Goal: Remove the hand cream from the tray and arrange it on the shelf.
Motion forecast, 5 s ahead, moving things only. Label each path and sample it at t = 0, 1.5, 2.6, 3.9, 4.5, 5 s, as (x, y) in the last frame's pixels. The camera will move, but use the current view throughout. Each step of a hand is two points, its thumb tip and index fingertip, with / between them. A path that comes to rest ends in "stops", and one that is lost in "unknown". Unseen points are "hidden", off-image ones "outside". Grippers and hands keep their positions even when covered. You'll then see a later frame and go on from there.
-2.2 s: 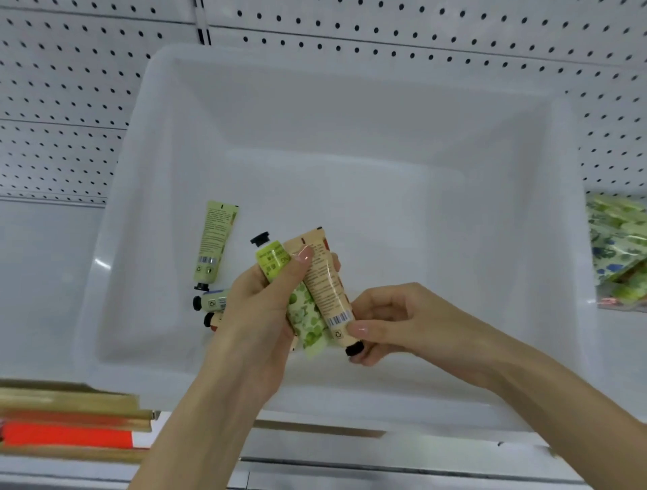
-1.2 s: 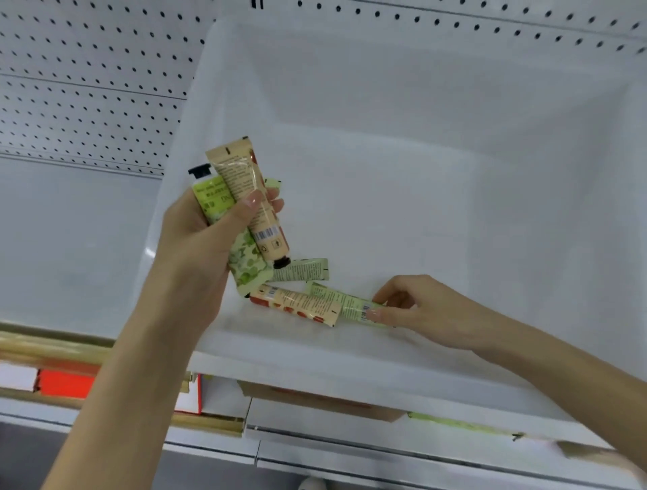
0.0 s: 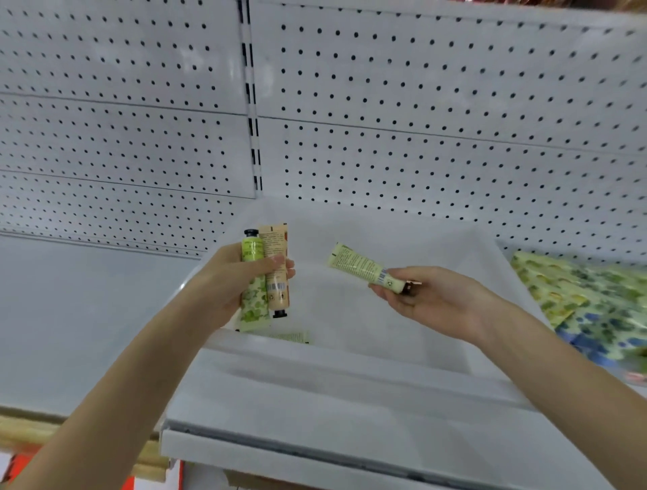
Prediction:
green leaf-print hand cream tube: (254, 280) (552, 253) (516, 262) outside outside outside
peach strawberry-print hand cream tube: (276, 269) (588, 245) (546, 247) outside outside outside
yellow-green pineapple-print hand cream tube: (367, 270) outside (577, 324) hidden (574, 328) (574, 328)
left hand: (282, 258)/(286, 254) (587, 236)/(588, 231) (542, 239)/(546, 235) outside outside outside
right hand: (388, 275)/(376, 275) outside (585, 319)/(590, 321) outside outside outside

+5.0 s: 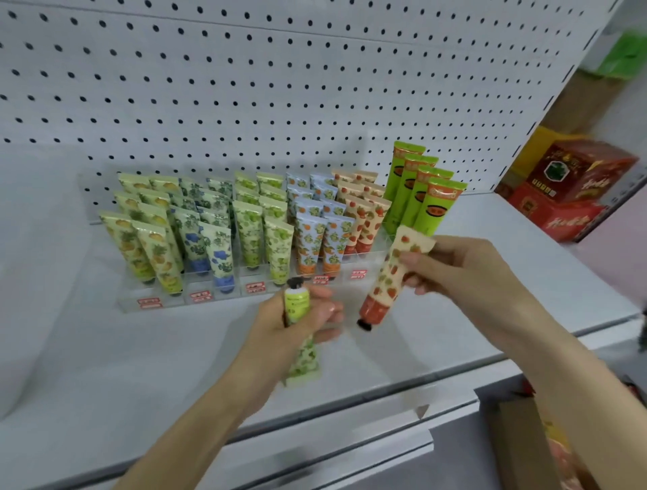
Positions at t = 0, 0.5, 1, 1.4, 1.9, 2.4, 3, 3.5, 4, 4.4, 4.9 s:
green leaf-print hand cream tube: (299, 332) (295, 330) (303, 326) (307, 324) (270, 294) (250, 245) (236, 250) (241, 249) (224, 243) hidden hidden
peach strawberry-print hand cream tube: (394, 276) (374, 231) (359, 241) (358, 242) (348, 239) hidden hidden hidden hidden hidden hidden
left hand: (328, 309)/(332, 299) (295, 290)/(310, 283) (301, 295)/(313, 282) (296, 293)/(307, 278) (248, 295)/(242, 278) (197, 327)/(191, 294) (218, 337)/(203, 297) (219, 336)/(204, 296) (206, 328)/(198, 278) outside outside
right hand: (401, 258)/(393, 257) (384, 219)/(382, 214) (363, 238)/(364, 232) (361, 239)/(363, 231) (313, 299)/(306, 306) (278, 223)/(277, 233) (255, 230)/(251, 236) (259, 231)/(257, 225) (241, 208)/(229, 196) outside outside

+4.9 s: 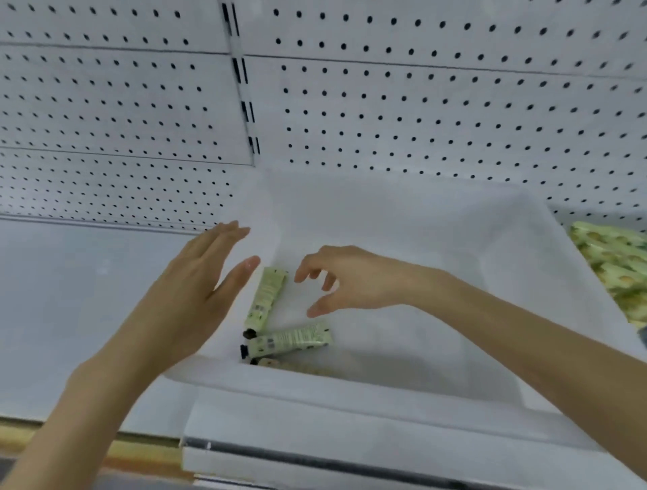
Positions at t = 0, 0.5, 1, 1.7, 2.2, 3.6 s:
yellow-green pineapple-print hand cream tube: (264, 301) (264, 301) (273, 308) (292, 326) (306, 258) (214, 187)
pale green blueberry-print hand cream tube: (288, 340) (288, 340) (288, 340) (288, 349) (299, 293) (249, 200)
left hand: (256, 260)/(253, 219) (243, 255)/(247, 222) (239, 250)/(248, 231) (232, 246)/(248, 232) (273, 232)/(281, 213) (270, 213)/(279, 214)
right hand: (301, 311)/(292, 278) (271, 333)/(249, 287) (286, 340)/(266, 295) (281, 358)/(302, 340) (310, 294)/(305, 286) (298, 160)/(304, 203)

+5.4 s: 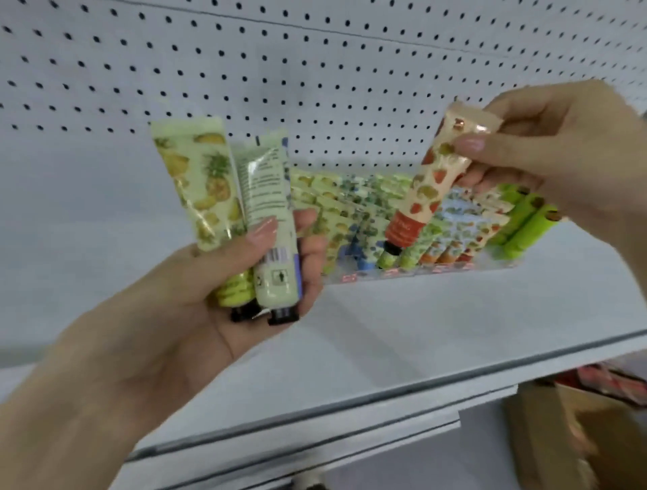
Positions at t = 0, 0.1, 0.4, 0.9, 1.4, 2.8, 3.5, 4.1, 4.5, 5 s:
yellow-green pineapple-print hand cream tube: hidden (283, 240) (390, 295) (401, 293) (396, 293) (368, 318) (292, 301) (293, 302) (289, 303) (294, 301)
pale green blueberry-print hand cream tube: hidden (341, 253) (430, 299) (429, 292) (428, 293) (425, 319) (376, 271) (372, 242) (358, 241) (353, 245)
peach strawberry-print hand cream tube: (437, 179) (495, 193) (548, 236) (535, 232) (504, 238) stops
right hand: (465, 146)/(453, 150) (516, 164)/(511, 168) (565, 198)/(569, 212) (561, 215)/(554, 224) (517, 222)/(513, 223) (433, 287)/(417, 300) (398, 254)/(400, 274) (390, 222)/(390, 234) (374, 220)/(374, 227) (372, 222)/(366, 223)

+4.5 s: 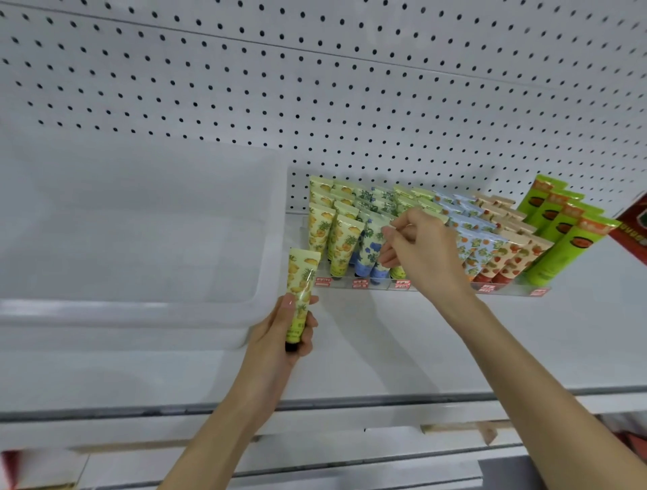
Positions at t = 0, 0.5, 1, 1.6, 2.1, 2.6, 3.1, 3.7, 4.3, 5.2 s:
yellow-green pineapple-print hand cream tube: (299, 298) (304, 297) (313, 295) (335, 238) (320, 246) stops
left hand: (291, 296)/(318, 298) (294, 297)/(320, 300) (302, 297)/(326, 298) (314, 292)/(299, 258) (320, 272)/(313, 244) (312, 262)/(308, 241) (308, 257)/(303, 236) (308, 258)/(308, 236) (323, 247)/(302, 233) (329, 251)/(306, 233)
right hand: (387, 227)/(386, 233) (386, 230)/(380, 230) (393, 219)/(384, 213) (357, 215)/(352, 226) (331, 226)/(330, 234) (344, 205)/(345, 208) (323, 201)/(332, 206) (324, 199)/(337, 207) (412, 224)/(416, 226) (371, 224)/(386, 230)

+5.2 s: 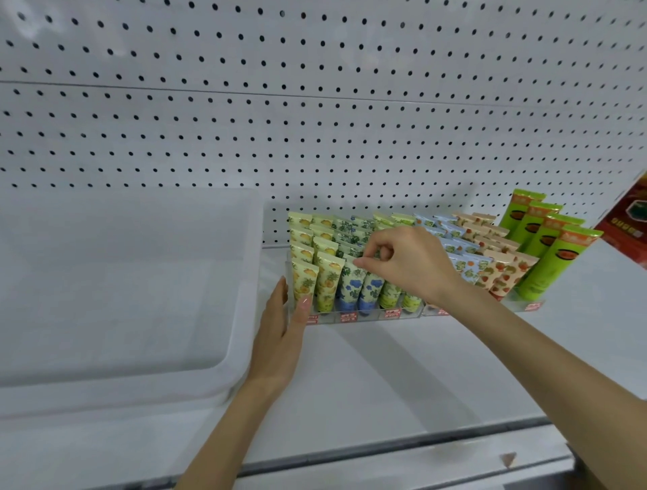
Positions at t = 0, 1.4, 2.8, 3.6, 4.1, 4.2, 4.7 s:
left hand: (308, 293)/(288, 270) (309, 293)/(283, 270) (418, 352)/(390, 305) (433, 349)/(405, 305) (472, 349)/(445, 315) (468, 344)/(442, 314) (465, 345)/(438, 316)
right hand: (351, 258)/(367, 262) (383, 250)/(393, 254) (400, 251)/(408, 254) (428, 216)/(435, 223) (498, 247)/(503, 251) (505, 244)/(511, 248) (540, 252)/(542, 254)

